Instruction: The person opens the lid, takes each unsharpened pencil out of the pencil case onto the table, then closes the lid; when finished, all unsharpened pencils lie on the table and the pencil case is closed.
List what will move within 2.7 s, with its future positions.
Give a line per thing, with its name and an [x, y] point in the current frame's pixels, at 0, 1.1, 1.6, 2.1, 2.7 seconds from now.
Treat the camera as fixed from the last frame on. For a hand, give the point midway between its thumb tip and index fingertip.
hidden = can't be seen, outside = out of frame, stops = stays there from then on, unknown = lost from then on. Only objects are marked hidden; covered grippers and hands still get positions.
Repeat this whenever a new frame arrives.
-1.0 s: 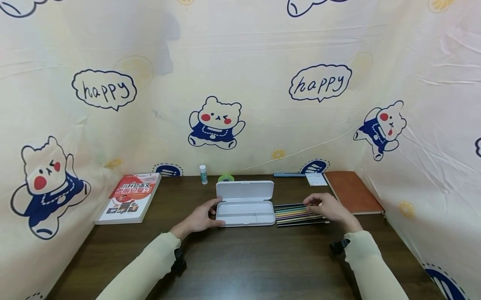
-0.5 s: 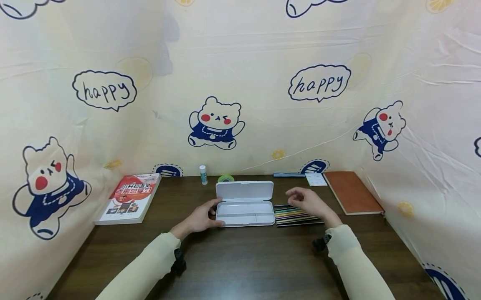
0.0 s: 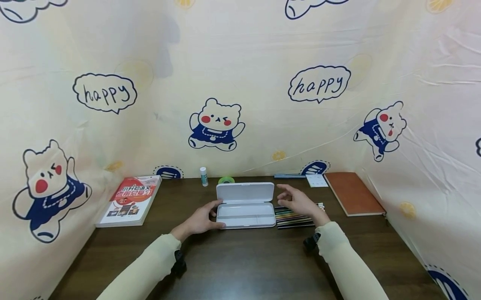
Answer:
right hand: [270, 194] [267, 195] [266, 203] [263, 210] [263, 212]

